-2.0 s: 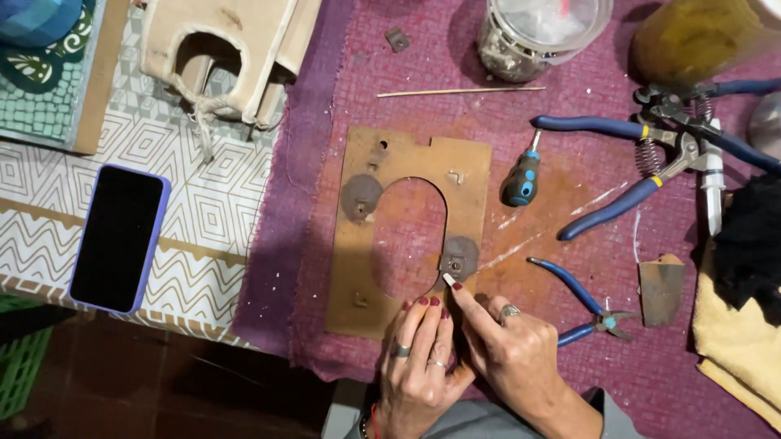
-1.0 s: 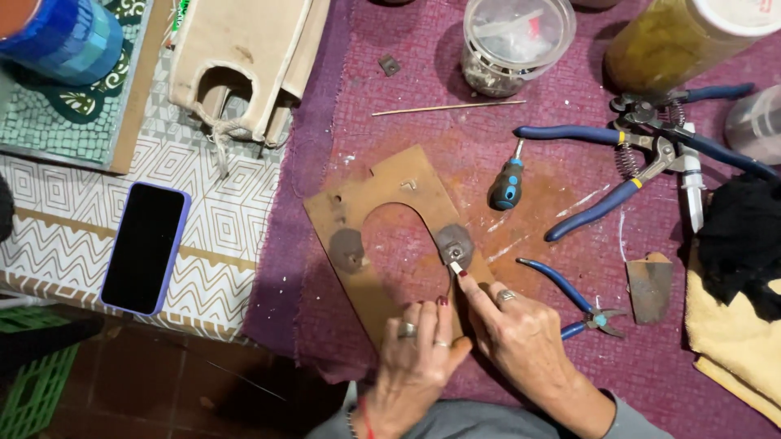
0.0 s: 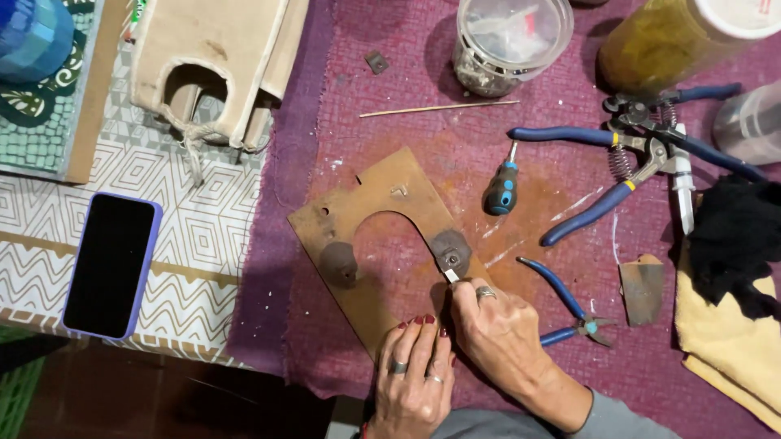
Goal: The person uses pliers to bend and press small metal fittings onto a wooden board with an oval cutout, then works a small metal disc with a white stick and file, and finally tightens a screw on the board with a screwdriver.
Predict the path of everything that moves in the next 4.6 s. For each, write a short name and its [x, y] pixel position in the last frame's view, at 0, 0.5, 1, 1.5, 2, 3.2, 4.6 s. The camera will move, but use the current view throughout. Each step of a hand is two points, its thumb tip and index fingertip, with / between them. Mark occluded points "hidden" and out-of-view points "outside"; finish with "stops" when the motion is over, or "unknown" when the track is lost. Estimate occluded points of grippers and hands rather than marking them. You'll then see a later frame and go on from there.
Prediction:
right hand: [461, 302]/[465, 293] [467, 294]/[472, 286] [470, 300]/[467, 284] [477, 309]/[476, 295] [480, 309]/[478, 285] [478, 319]/[472, 285] [460, 300]/[467, 288]

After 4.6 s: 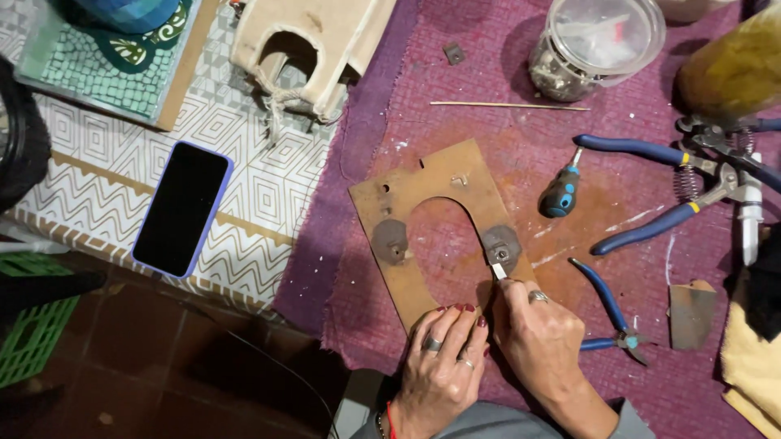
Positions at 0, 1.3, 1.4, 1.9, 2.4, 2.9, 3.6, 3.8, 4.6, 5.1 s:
brown board with oval cutout: [445, 252] [449, 254] [448, 255] [452, 256] [451, 254] [449, 254] [452, 257] [453, 257] [429, 261] [431, 256]
small white-handled file: [508, 288] [509, 291] [509, 290] [516, 300] [548, 280] [550, 274] [550, 283] [562, 297] [573, 356] [515, 303]
left hand: [485, 347]/[483, 320] [489, 347]/[488, 326] [489, 346]/[488, 328] [490, 348]/[492, 324] [489, 351]/[494, 325] [493, 354]/[492, 328] [499, 356]/[493, 326] [499, 353]/[501, 325] [394, 358]/[423, 338] [485, 351]/[429, 298]
right hand: [499, 297]/[509, 286] [508, 304]/[510, 286] [519, 299]/[521, 297] [517, 319]/[521, 297] [555, 307]/[539, 267] [553, 295]/[534, 263] [557, 303]/[547, 264] [565, 306]/[570, 290] [580, 368]/[571, 345] [516, 306]/[528, 312]

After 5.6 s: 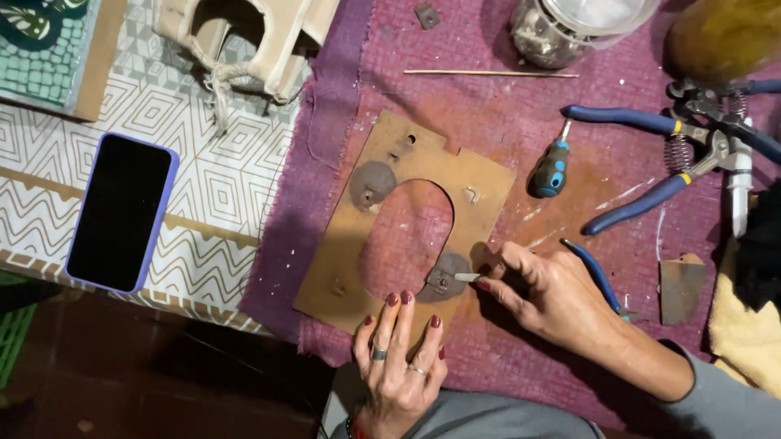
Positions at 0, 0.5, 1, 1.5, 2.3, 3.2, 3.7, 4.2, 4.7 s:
right hand: [486, 286]/[500, 286] [485, 289]/[496, 288] [484, 291]/[493, 291] [481, 290]/[494, 294] [480, 281]/[495, 274] [476, 293]/[488, 292] [479, 280]/[482, 264] [475, 284]/[487, 279] [474, 297]/[486, 295]

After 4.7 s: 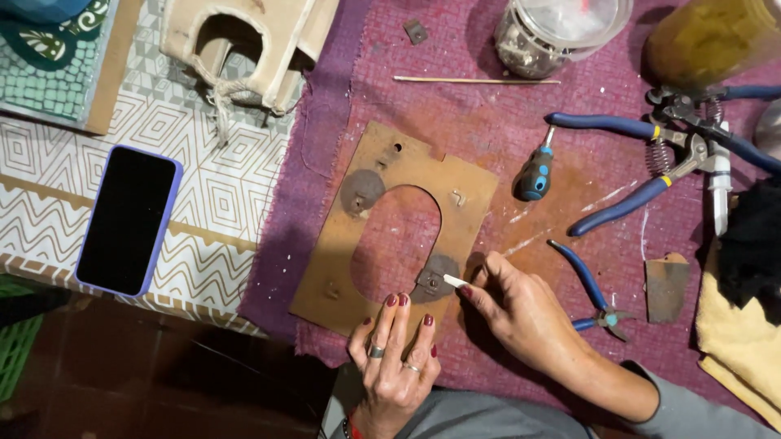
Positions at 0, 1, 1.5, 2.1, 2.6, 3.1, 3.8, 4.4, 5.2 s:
small white-handled file: [473, 289] [475, 286] [477, 283] [478, 275] [475, 275] [466, 276] [484, 272] [477, 291] [480, 294]
right hand: [470, 295]/[482, 293] [467, 289]/[481, 291] [472, 287]/[483, 288] [476, 280]/[487, 278] [472, 280]/[482, 273] [464, 282]/[481, 279] [488, 280]/[494, 273] [475, 292]/[488, 295] [477, 297]/[500, 302]

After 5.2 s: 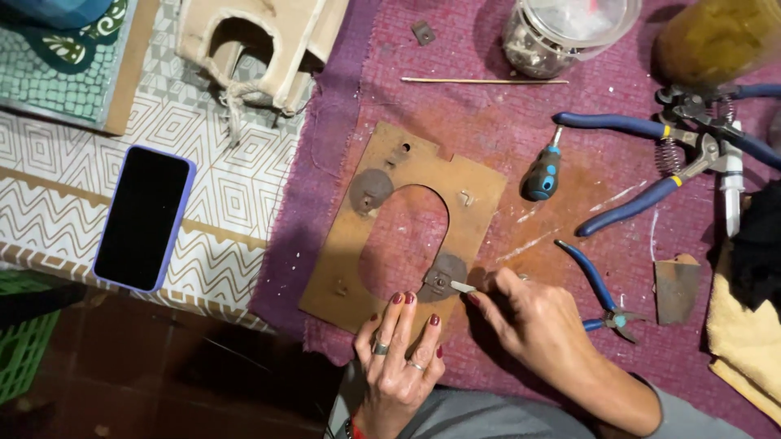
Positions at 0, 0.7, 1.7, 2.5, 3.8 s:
brown board with oval cutout: [404, 243] [400, 243] [443, 243] stops
small white-handled file: [482, 294] [512, 258] [531, 260] [531, 257] hidden
left hand: [432, 344]/[438, 316] [403, 350]/[413, 319] [481, 338]/[479, 312] stops
right hand: [479, 297]/[502, 302] [509, 270]/[497, 261] [529, 281]/[558, 276] [533, 258]/[569, 253] [550, 211]/[565, 205]

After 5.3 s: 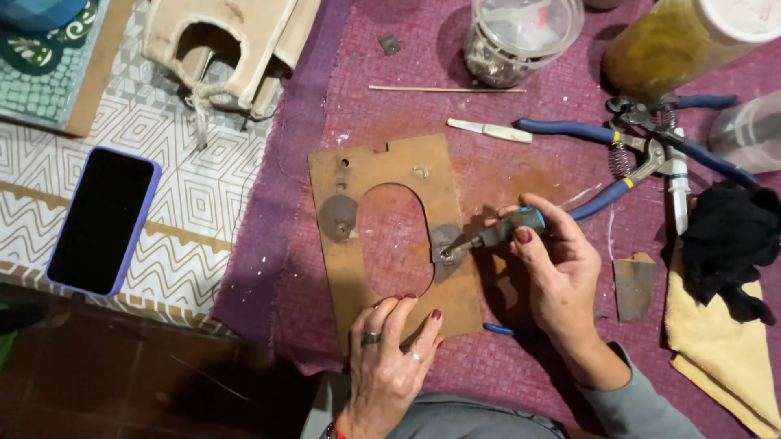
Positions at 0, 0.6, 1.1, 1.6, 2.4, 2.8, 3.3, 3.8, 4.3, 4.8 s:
stubby black and blue screwdriver: [506, 228] [510, 235] [507, 239] [491, 239] [477, 259] [479, 253] [471, 250] [484, 239] [512, 248] [498, 243]
right hand: [519, 240]/[525, 199] [521, 227]/[530, 210] [530, 224]/[540, 212] [513, 229]/[511, 216] [466, 256]/[466, 243] [492, 232]/[508, 187] [494, 225]/[500, 212] [486, 226]/[502, 189] [508, 267]/[534, 257] [488, 250]/[528, 244]

